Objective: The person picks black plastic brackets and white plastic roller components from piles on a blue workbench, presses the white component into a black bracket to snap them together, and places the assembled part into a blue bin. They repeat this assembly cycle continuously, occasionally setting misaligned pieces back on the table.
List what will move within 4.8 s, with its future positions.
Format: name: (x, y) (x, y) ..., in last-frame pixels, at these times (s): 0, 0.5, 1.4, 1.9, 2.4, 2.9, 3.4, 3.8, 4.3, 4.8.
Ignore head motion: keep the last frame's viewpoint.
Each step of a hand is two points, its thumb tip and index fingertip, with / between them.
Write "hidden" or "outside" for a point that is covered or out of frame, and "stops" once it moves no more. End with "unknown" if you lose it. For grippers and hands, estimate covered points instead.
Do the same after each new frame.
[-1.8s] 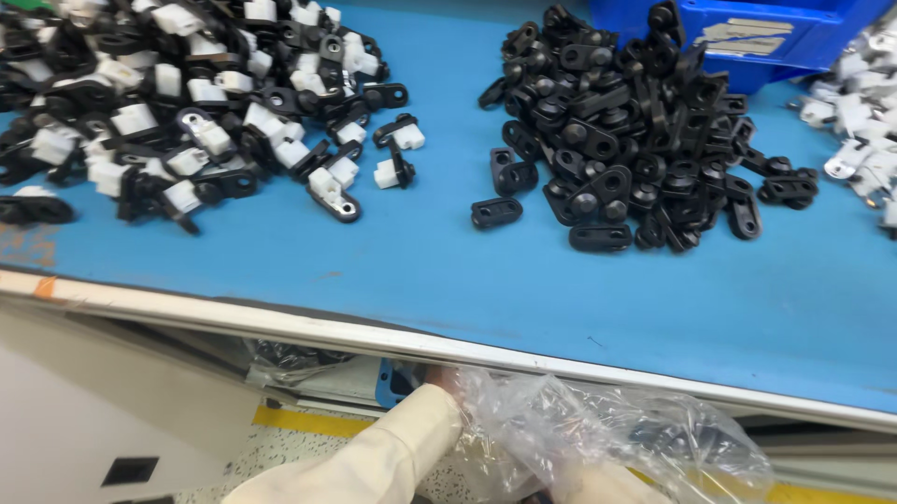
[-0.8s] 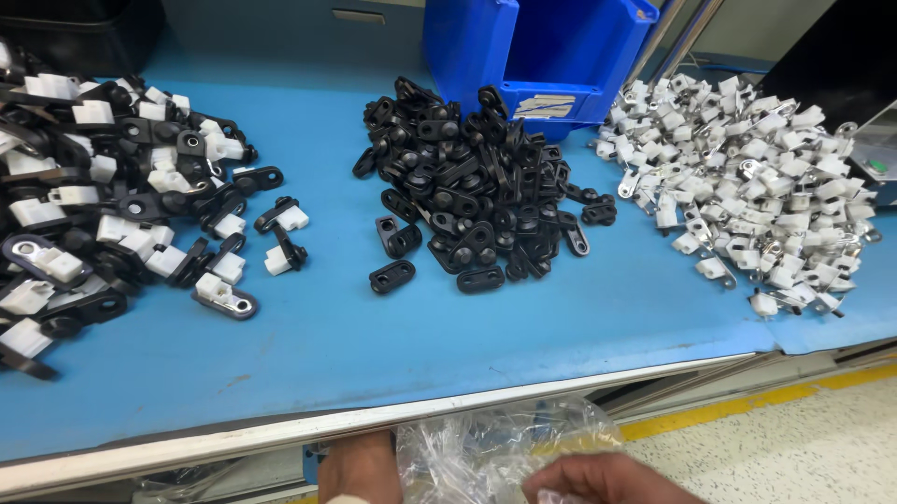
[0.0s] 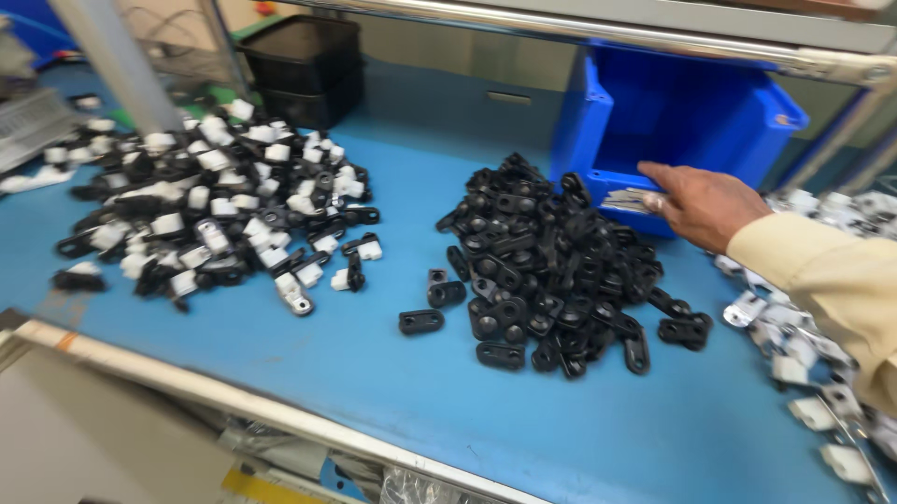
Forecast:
pile of black brackets: (554, 269) (554, 269) (541, 279) (546, 271) (541, 269) (540, 269) (540, 267) (529, 276) (537, 269) (529, 275)
pile of black-and-white assembled parts: (217, 203) (217, 203) (217, 203) (217, 203) (264, 199) (249, 201) (261, 200) (241, 207) stops
left hand: (392, 451)/(384, 430) (427, 468)/(410, 444) (490, 242)/(473, 200) (452, 282)/(432, 226) (346, 227)/(357, 186) (360, 250)/(384, 225) (349, 236)/(370, 206) (476, 237)/(476, 197) (437, 284)/(432, 234) (443, 296)/(429, 245)
right hand: (647, 201)/(639, 167) (638, 187)/(633, 154) (498, 206)/(516, 177) (548, 278)/(548, 229) (558, 281)/(572, 231) (566, 283)/(577, 237) (574, 294)/(577, 256) (512, 225)/(517, 207) (561, 289)/(554, 238) (465, 198)/(472, 165)

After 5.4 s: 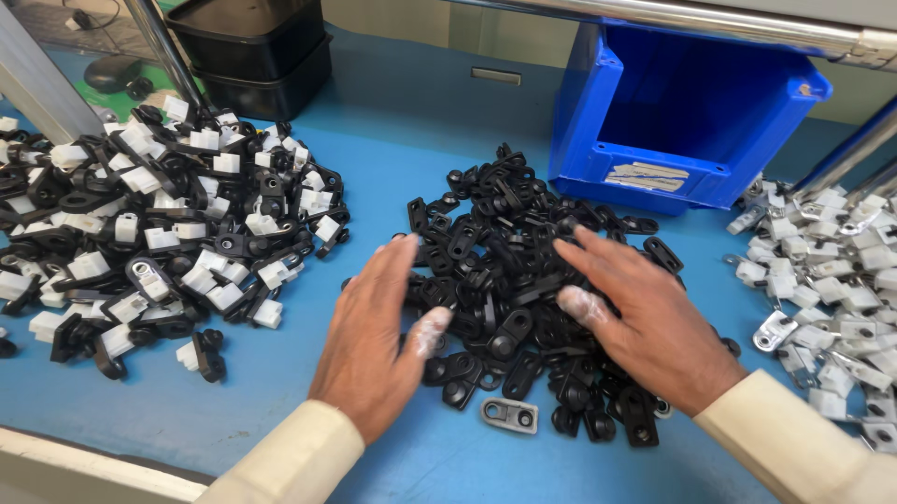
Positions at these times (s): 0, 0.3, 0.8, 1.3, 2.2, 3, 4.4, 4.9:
pile of black brackets: (533, 294) (533, 286) (525, 290) (528, 287) (522, 292) (508, 290) stops
black plastic bracket: hidden hidden hidden hidden (601, 386) (673, 405) outside (740, 494)
white roller with metal plate: hidden hidden outside outside outside outside outside (802, 490)
black plastic bracket: hidden hidden hidden (736, 416) (719, 411) stops
left hand: (439, 314)/(409, 241) (468, 307)/(461, 251) (401, 287)/(371, 230) (417, 300)/(400, 245) (503, 341)/(502, 285) (646, 406)/(654, 355) (687, 483)/(666, 471) (715, 471)/(701, 464)
right hand: (558, 298)/(553, 241) (486, 297)/(484, 238) (576, 357)/(579, 287) (513, 372)/(531, 295) (702, 441)/(706, 405) outside/(896, 500) (771, 499)/(800, 472) (759, 494)/(758, 464)

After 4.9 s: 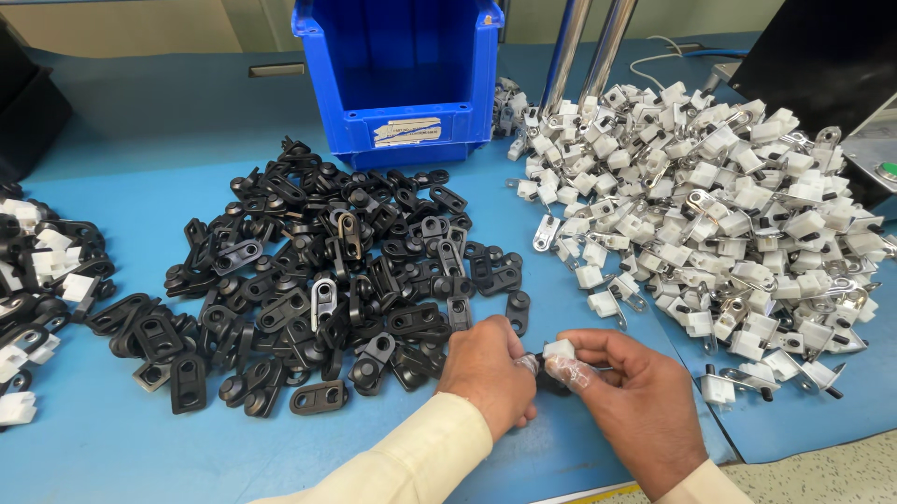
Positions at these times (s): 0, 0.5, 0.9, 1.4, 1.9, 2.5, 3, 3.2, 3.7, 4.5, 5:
black plastic bracket: (548, 375) (542, 376) (536, 369) (526, 360) (532, 360) (541, 365) (539, 359) (537, 352) (520, 344) (530, 353) (530, 351)
white roller with metal plate: (561, 353) (557, 358) (551, 357) (546, 364) (541, 349) (544, 340) (550, 336) (547, 333) (532, 340) (532, 349) (534, 348)
left hand: (527, 365)/(517, 364) (533, 372)/(510, 394) (518, 368)/(514, 381) (510, 348)/(517, 363) (554, 366)/(517, 390) (532, 355)/(525, 375) (525, 349)/(526, 351) (535, 358)/(523, 329) (539, 363)/(521, 327) stops
right hand: (563, 368)/(563, 344) (556, 373)/(559, 342) (550, 372)/(556, 341) (544, 379)/(545, 347) (550, 349)/(524, 317) (544, 341)/(528, 325) (547, 341)/(537, 311) (547, 344)/(538, 312) (548, 321)/(544, 336) (552, 343)/(546, 350) (552, 341)/(547, 351)

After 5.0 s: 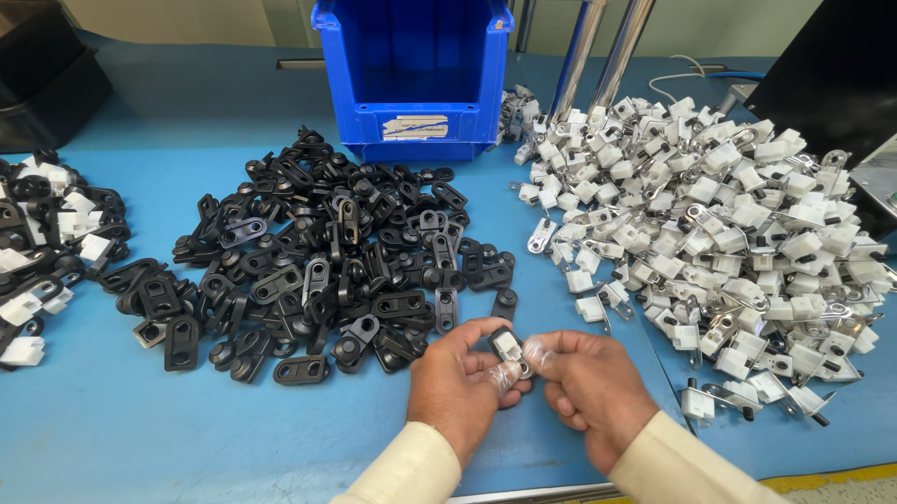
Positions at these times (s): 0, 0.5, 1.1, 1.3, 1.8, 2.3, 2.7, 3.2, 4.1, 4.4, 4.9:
black plastic bracket: (510, 353) (509, 346) (508, 350) (514, 351) (505, 341) (504, 344) (510, 349) (528, 355) (516, 353) (522, 361) (513, 373)
white roller with metal plate: (507, 347) (500, 339) (504, 347) (508, 353) (501, 340) (501, 344) (505, 346) (526, 358) (512, 350) (523, 355) (506, 371)
left hand: (514, 369)/(510, 326) (509, 352)/(497, 326) (519, 362)/(499, 343) (512, 352)/(516, 350) (499, 339)/(503, 344) (500, 346)/(506, 351) (506, 345)/(512, 353) (530, 361)/(524, 364) (514, 345)/(518, 360) (530, 381)/(509, 346) (477, 383)/(459, 329)
right hand: (533, 345)/(528, 355) (536, 336)/(525, 354) (531, 333)/(525, 351) (540, 321)/(523, 328) (521, 334)/(511, 340) (516, 343)/(509, 346) (548, 345)/(530, 349) (554, 318)/(540, 341) (551, 381)/(553, 331) (552, 358)/(538, 339) (514, 347)/(502, 347)

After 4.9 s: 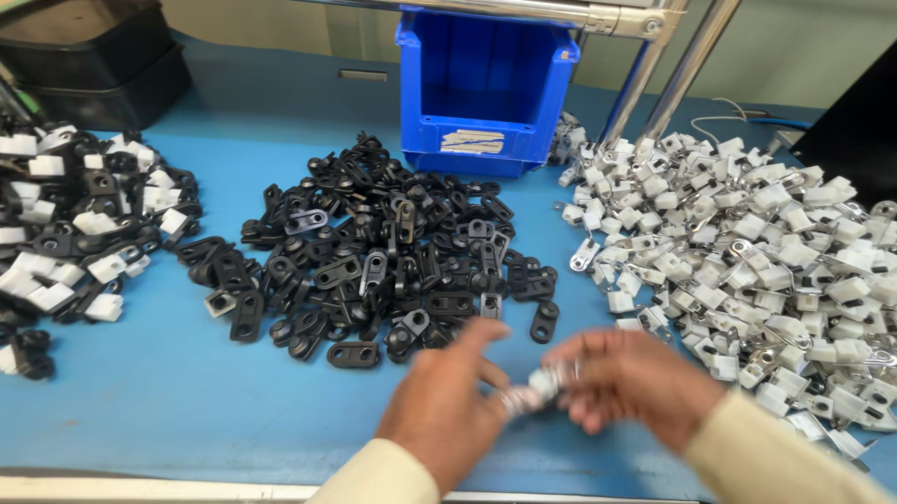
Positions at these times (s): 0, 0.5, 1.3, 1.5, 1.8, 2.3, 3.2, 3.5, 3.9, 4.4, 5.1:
blue plastic bin: (481, 92) (481, 92) (481, 92) (481, 92) (493, 92) (512, 96) (506, 101) stops
black plastic bracket: (552, 384) (505, 268) (432, 89) hidden hidden hidden hidden hidden hidden hidden hidden
white roller with metal plate: (545, 381) (501, 267) (432, 91) hidden hidden hidden hidden hidden hidden hidden hidden
black plastic bracket: (544, 321) (544, 321) (519, 403) (517, 413) (521, 422) (521, 424) (528, 391) (529, 387) (531, 409) (537, 403) (557, 385)
white roller with metal plate: (629, 325) hidden hidden hidden hidden hidden (621, 343) (621, 339) (605, 349) (603, 360) (591, 350)
left hand: (522, 386)/(508, 333) (454, 391)/(456, 366) (527, 395)/(526, 383) (527, 408)/(530, 399) (524, 416)/(524, 405) (524, 415)/(524, 410) (527, 386)/(519, 374) (529, 383)/(530, 370) (537, 389)/(521, 376) (536, 379)/(520, 380) (546, 363)/(531, 369)
right hand: (555, 358)/(541, 358) (585, 300)/(580, 288) (561, 299)/(543, 284) (508, 169)/(502, 128) (504, 148)/(504, 131) (540, 159)/(531, 125) (604, 352)/(622, 322) (615, 342)/(627, 324) (586, 355)/(607, 332) (585, 368)/(595, 337) (587, 359)/(591, 345)

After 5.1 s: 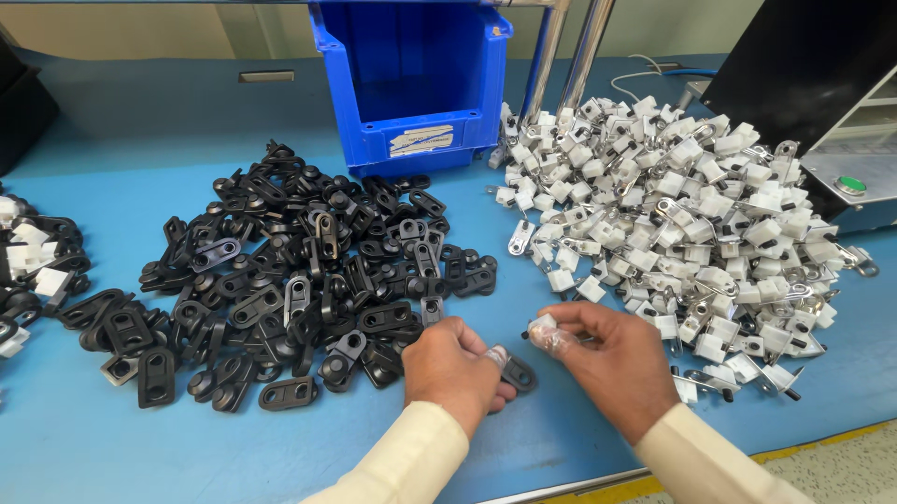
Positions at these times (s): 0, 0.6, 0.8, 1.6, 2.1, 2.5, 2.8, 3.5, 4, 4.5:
black plastic bracket: (514, 371) (515, 369) (506, 364) (519, 363) (513, 362) (508, 365) (509, 364) (507, 364) (507, 340) (504, 348)
white roller with metal plate: (541, 330) (526, 344) (515, 346) (514, 347) (511, 339) (510, 342) (514, 342) (515, 342) (515, 325) (513, 338)
left hand: (500, 352)/(485, 361) (500, 353)/(483, 367) (494, 352)/(489, 368) (499, 343)/(494, 360) (522, 359)/(492, 379) (490, 347)/(488, 371) (500, 349)/(493, 370) (497, 342)/(499, 354) (511, 347)/(504, 320) (518, 363)/(489, 336)
right hand: (539, 340)/(542, 324) (527, 353)/(529, 331) (521, 358)/(524, 329) (520, 354)/(513, 336) (517, 346)/(506, 329) (513, 347)/(498, 323) (521, 349)/(502, 317) (514, 343)/(507, 320) (529, 337)/(508, 291) (524, 342)/(508, 316)

